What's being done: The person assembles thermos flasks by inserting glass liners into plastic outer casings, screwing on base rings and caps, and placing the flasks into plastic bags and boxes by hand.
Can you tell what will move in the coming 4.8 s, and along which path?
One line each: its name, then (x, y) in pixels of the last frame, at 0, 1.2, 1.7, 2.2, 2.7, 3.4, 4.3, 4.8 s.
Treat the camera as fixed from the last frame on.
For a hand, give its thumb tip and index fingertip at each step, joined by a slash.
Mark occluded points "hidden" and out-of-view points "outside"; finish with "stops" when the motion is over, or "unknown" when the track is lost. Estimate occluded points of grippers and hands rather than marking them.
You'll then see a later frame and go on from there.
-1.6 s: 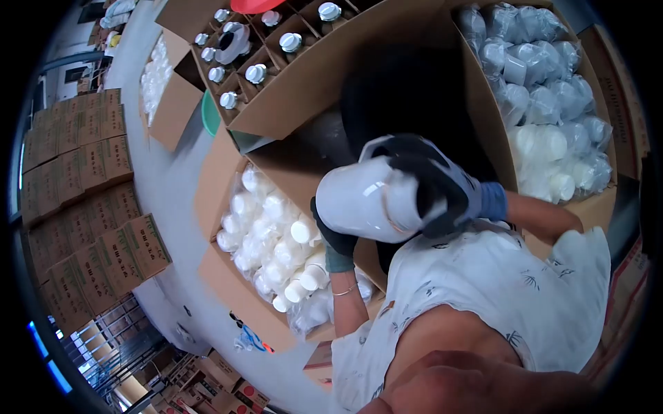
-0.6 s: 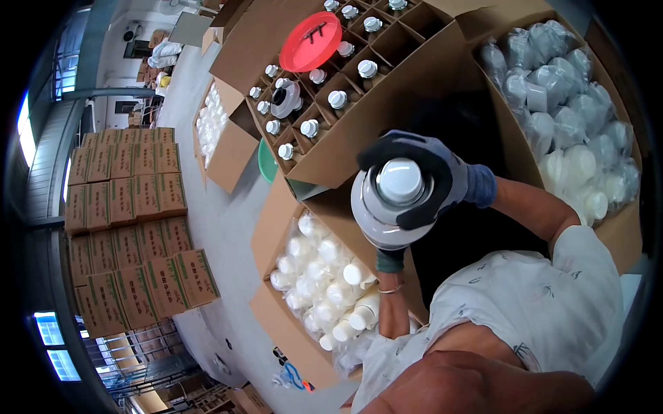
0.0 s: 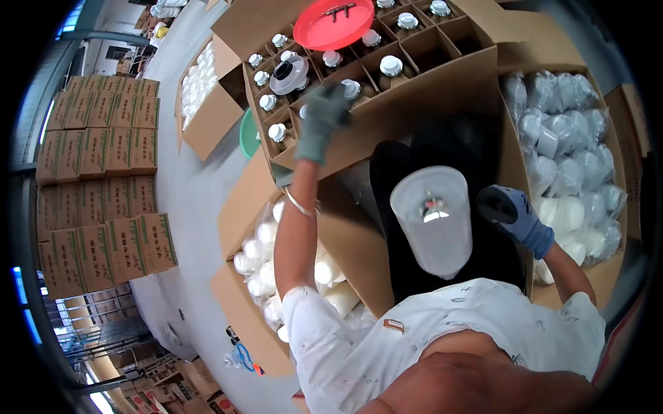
grey plastic flask casing with handle: (433, 223) (433, 223) (433, 223) (433, 223) (450, 245) (492, 242) (487, 218) (498, 210)
grey base ring with black centre: (289, 75) (426, 120) (429, 123) (445, 216) (450, 222) (527, 236) (526, 196) (540, 192)
silver glass liner with white stopper: (432, 208) (432, 208) (432, 208) hidden hidden hidden (431, 253) hidden
left hand: (347, 95)/(343, 94) (444, 156)/(430, 109) (426, 162)/(418, 123) (433, 239)/(439, 198) (413, 222)/(417, 198) (460, 249)/(469, 230) (457, 203)/(459, 184) (450, 191)/(451, 173)
right hand: (484, 217)/(482, 199) (442, 102)/(408, 94) (452, 123)/(418, 107) (438, 178)/(428, 165) (451, 210)/(434, 197) (517, 208)/(499, 199) (525, 196)/(517, 160) (531, 182)/(508, 149)

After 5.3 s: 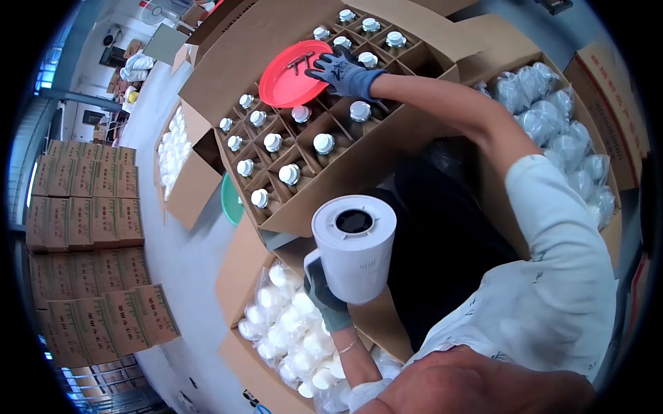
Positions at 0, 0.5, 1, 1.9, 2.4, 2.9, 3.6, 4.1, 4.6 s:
grey plastic flask casing with handle: (354, 254) (356, 255) (363, 249) (367, 254) (380, 255) (381, 255) (375, 252) (385, 252) (373, 264)
grey base ring with black centre: (354, 221) (361, 231) (367, 224) (366, 222) (394, 223) (411, 224) (390, 221) (408, 217) hidden
red plastic dish: (295, 73) (412, 62) (387, 66) stops
small metal key wrench: (301, 63) (422, 54) (386, 55) (380, 238) (407, 220) (428, 206) hidden hidden (399, 57)
left hand: (313, 264)/(319, 252) (310, 272)/(315, 258) (317, 258)/(326, 248) (323, 247)/(337, 238) (331, 257)/(337, 250) (336, 275)/(333, 265) (327, 248)/(333, 242) (333, 275)/(330, 262) (354, 290)/(348, 275)
right hand: (328, 89)/(316, 75) (431, 98)/(431, 93) (391, 57)/(384, 43) (407, 231)/(388, 236) (403, 233)/(388, 231) (421, 209)/(416, 206) (404, 228)/(380, 228) (384, 192)/(384, 181) (449, 56)/(446, 45)

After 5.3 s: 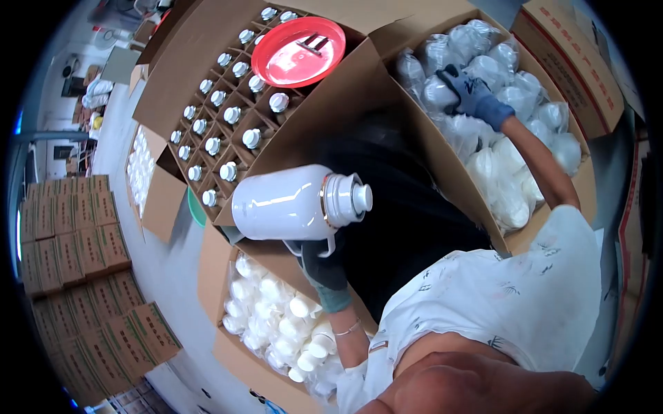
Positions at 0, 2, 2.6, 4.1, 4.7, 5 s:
grey plastic flask casing with handle: (292, 203) (382, 249) stops
clear plastic bag: hidden (268, 217) (261, 221) (290, 184) (299, 181) (331, 215)
left hand: (311, 238)/(308, 221) (252, 244)/(253, 237) (236, 232)/(232, 222) (298, 211)/(272, 208) (301, 235)/(296, 224) (325, 266)/(306, 253)
right hand: (451, 114)/(437, 75) (275, 185)/(264, 169) (244, 152)/(236, 160) (353, 148)/(343, 137) (376, 183)/(368, 174) (416, 240)/(403, 231)

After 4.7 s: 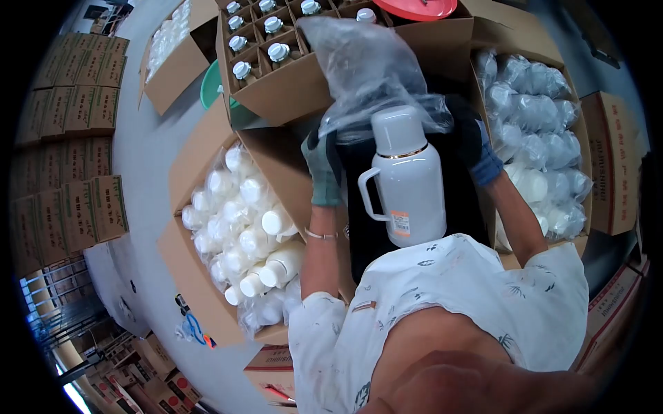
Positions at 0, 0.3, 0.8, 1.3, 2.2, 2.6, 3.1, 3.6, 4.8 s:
grey plastic flask casing with handle: (410, 195) (410, 195) (410, 195) (366, 222) (292, 266) stops
grey cup-shaped flask cap: (398, 130) (398, 130) (398, 130) (293, 207) hidden hidden hidden hidden hidden
clear plastic bag: (373, 78) (386, 127) (400, 177) (347, 223) (292, 266) stops
cream plastic flask casing with handle: (289, 259) (289, 259) (289, 259) (289, 259) (276, 268) (279, 263) (321, 200) (407, 196) (399, 179)
cream cup-shaped flask cap: (272, 273) (272, 273) (272, 273) (272, 273) (265, 278) (262, 267) (285, 139) (388, 22) (320, 7)
left hand: (336, 135)/(335, 123) (342, 179)/(331, 156) (367, 250)/(365, 231) (328, 264)/(317, 245) (280, 284)/(281, 287) (274, 284)/(271, 283) (287, 231)/(270, 215) (356, 164)/(358, 140) (337, 139)/(353, 129)
right hand: (447, 119)/(439, 109) (449, 194)/(441, 179) (457, 235)/(450, 218) (434, 237)/(418, 216) (354, 217)/(335, 202) (356, 222)/(338, 207) (293, 207)/(263, 77) (408, 12)/outside (426, 139)/(414, 119)

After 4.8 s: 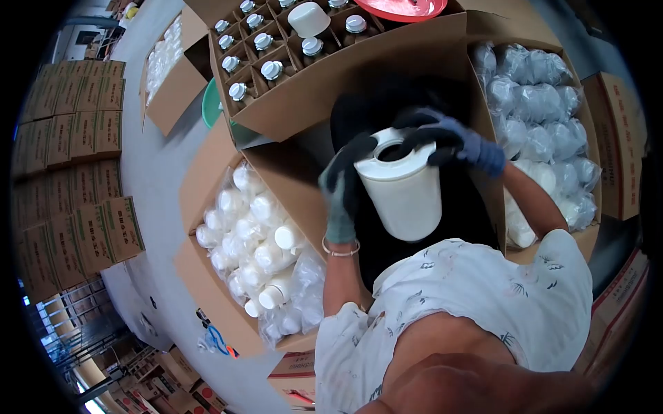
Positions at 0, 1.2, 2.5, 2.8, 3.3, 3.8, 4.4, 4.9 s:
cream plastic flask casing with handle: (404, 191) (396, 180) (396, 180) (396, 180) (396, 180) (355, 204) (344, 185) (361, 154)
cream base ring with black centre: (395, 153) (355, 122) (256, 33) stops
silver glass liner with white stopper: (271, 70) (271, 70) (258, 69) (273, 87) (363, 128) (393, 194) (368, 141) (382, 154)
left hand: (337, 163)/(352, 149) (311, 114)/(307, 99) (259, 123)/(260, 108) (255, 100)/(275, 71) (315, 107)/(324, 87) (344, 215)/(328, 192) (359, 203)/(341, 187) (324, 145)/(321, 118)
right hand: (426, 156)/(412, 136) (320, 83)/(294, 59) (252, 72)/(237, 62) (284, 99)/(257, 82) (448, 167)/(447, 130) (415, 233)/(395, 159) (372, 184)/(357, 118) (431, 198)/(423, 160)

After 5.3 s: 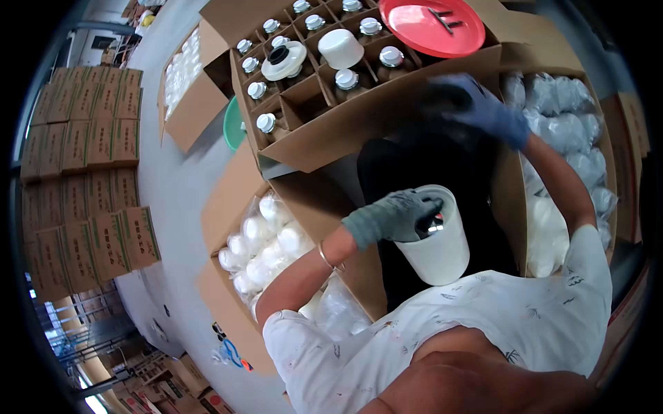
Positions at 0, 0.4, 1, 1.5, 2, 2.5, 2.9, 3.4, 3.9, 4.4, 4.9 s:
cream plastic flask casing with handle: (433, 240) (442, 233) (434, 229) (434, 229) (434, 229) (445, 243) (467, 254) (451, 273) (470, 225) (465, 266) (483, 237)
cream base ring with black centre: (283, 60) (280, 65) (356, 104) (409, 121) (435, 207) (442, 218) (505, 246) (504, 272) (515, 206) (504, 262) (522, 222)
left hand: (422, 230)/(436, 208) (435, 232)/(443, 202) (363, 127)/(350, 94) (414, 163)/(404, 118) (437, 237)/(438, 200) (430, 234)/(433, 206) (446, 230)/(439, 214) (428, 239)/(431, 233) (429, 223)/(429, 205) (441, 240)/(444, 230) (439, 244)/(443, 225)
right hand: (432, 120)/(422, 95) (272, 67)/(257, 57) (361, 94)/(338, 92) (434, 144)/(411, 119) (454, 167)/(439, 149) (429, 201)/(412, 193) (515, 234)/(503, 205) (497, 304)/(475, 266) (518, 205)/(503, 168) (504, 297)/(477, 255) (520, 224)/(497, 182)

